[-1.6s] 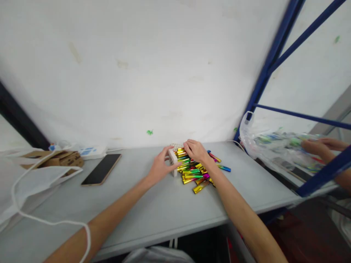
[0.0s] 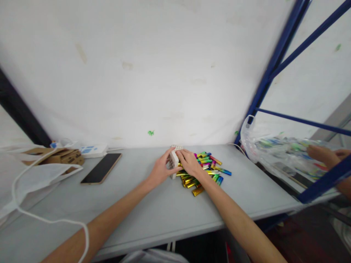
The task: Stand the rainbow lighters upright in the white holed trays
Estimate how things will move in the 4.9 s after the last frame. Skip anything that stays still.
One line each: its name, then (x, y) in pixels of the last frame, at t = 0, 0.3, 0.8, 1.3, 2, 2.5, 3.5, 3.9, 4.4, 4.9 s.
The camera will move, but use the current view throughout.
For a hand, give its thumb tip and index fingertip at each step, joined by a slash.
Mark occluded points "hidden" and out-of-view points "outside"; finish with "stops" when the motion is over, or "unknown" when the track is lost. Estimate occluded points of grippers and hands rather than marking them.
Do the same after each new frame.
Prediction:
white holed tray: (174, 163) (175, 162) (175, 163) (175, 163) (174, 163) (174, 163) (173, 164) (173, 164) (169, 160) (157, 151)
left hand: (181, 168)/(176, 148) (182, 168)/(176, 148) (182, 167)/(177, 149) (182, 166)/(177, 149) (182, 167)/(177, 149) (182, 168)/(177, 149) (180, 167)/(174, 149) (179, 166)/(174, 148) (175, 162)/(171, 146) (159, 147)/(154, 139)
right hand: (177, 152)/(174, 157) (178, 152)/(178, 159) (183, 152)/(185, 159) (187, 153)/(189, 160) (178, 159)/(179, 162) (180, 157)/(179, 160) (178, 159)/(179, 164) (174, 165)/(172, 162) (174, 160)/(172, 160) (175, 160)/(175, 162)

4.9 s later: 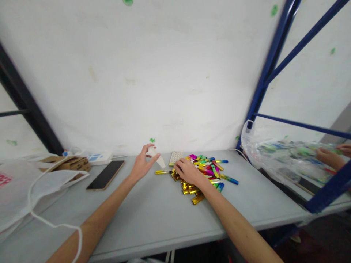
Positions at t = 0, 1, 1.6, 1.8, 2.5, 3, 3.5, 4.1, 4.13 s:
white holed tray: (157, 157) (143, 159) stops
white holed tray: (177, 157) (179, 155) (165, 164) (156, 187) (160, 184) (162, 185) (165, 186) (168, 188) (168, 188)
magenta and gold lighter: hidden hidden hidden hidden hidden (187, 161) (180, 160) (176, 170) (176, 170)
left hand: (159, 154)/(154, 146) (184, 159)/(177, 158) (162, 169)/(157, 167) (151, 197)/(150, 191) (154, 194)/(162, 178) (157, 198)/(162, 178) (157, 201)/(156, 185) (161, 203)/(160, 185) (161, 203)/(160, 185)
right hand: (175, 166)/(176, 168) (182, 165)/(180, 166) (200, 153)/(202, 153) (192, 152)/(197, 161) (187, 162)/(188, 162) (186, 156)/(187, 162) (175, 159)/(177, 166) (172, 165)/(178, 173) (172, 165)/(178, 173)

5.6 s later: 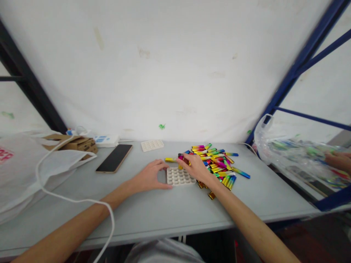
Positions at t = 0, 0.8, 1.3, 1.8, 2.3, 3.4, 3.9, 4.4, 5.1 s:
magenta and gold lighter: (180, 161) (170, 164) stops
silver and gold lighter: (172, 160) (172, 160) (172, 160) (176, 160) (184, 152) (187, 155) (190, 157) (186, 154) (174, 162)
right hand: (177, 160)/(182, 166) (169, 170)/(171, 168) (171, 165)/(172, 163) (179, 162)/(180, 160) (184, 150)/(184, 148) unknown

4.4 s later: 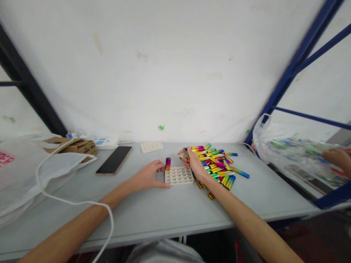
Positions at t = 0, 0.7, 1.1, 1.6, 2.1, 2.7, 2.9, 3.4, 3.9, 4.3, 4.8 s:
silver and gold lighter: (185, 155) (174, 163) (173, 164) (175, 160) stops
silver and gold lighter: hidden hidden hidden (198, 149) (202, 146) (196, 148) (190, 146) (188, 152) (184, 152) (182, 156) (180, 159)
left hand: (170, 188)/(166, 173) (170, 188)/(167, 173) (170, 188)/(167, 173) (167, 184)/(163, 173) (165, 181)/(159, 172) (171, 179)/(165, 170) stops
right hand: (183, 155)/(173, 160) (174, 163)/(173, 159) (173, 167)/(171, 160) (201, 153)/(197, 151) (203, 148)/(201, 148) (193, 141)/(191, 146) (188, 136)/(189, 148) (187, 144)/(189, 153) (184, 143)/(180, 153) (180, 151)/(182, 151) (177, 162)/(180, 159)

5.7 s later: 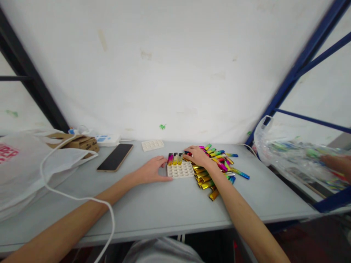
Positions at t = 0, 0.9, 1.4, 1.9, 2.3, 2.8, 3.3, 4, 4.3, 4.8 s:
blue and gold lighter: hidden (177, 151) (188, 147) (193, 150) (190, 151) (190, 149) (185, 154) (185, 157) stops
right hand: (184, 155)/(184, 150) (183, 153)/(182, 151) (191, 138)/(190, 141) (191, 140)/(194, 151) (189, 143)/(191, 153) (189, 140)/(185, 150) (182, 152)/(184, 152) (184, 155)/(186, 152) (184, 160)/(185, 156) (183, 159)/(182, 155)

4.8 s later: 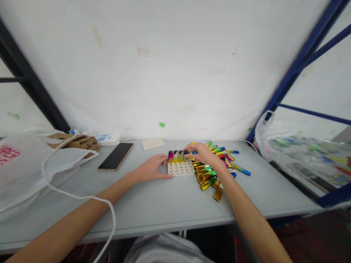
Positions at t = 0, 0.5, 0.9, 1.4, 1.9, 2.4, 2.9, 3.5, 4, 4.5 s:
silver and gold lighter: hidden hidden (191, 148) (191, 145) (193, 148) (191, 149) (189, 150) (188, 152) stops
right hand: (184, 157)/(183, 153) (187, 154)/(190, 148) (188, 149)/(187, 141) (189, 142)/(188, 140) (192, 137)/(194, 150) (189, 142)/(194, 152) unknown

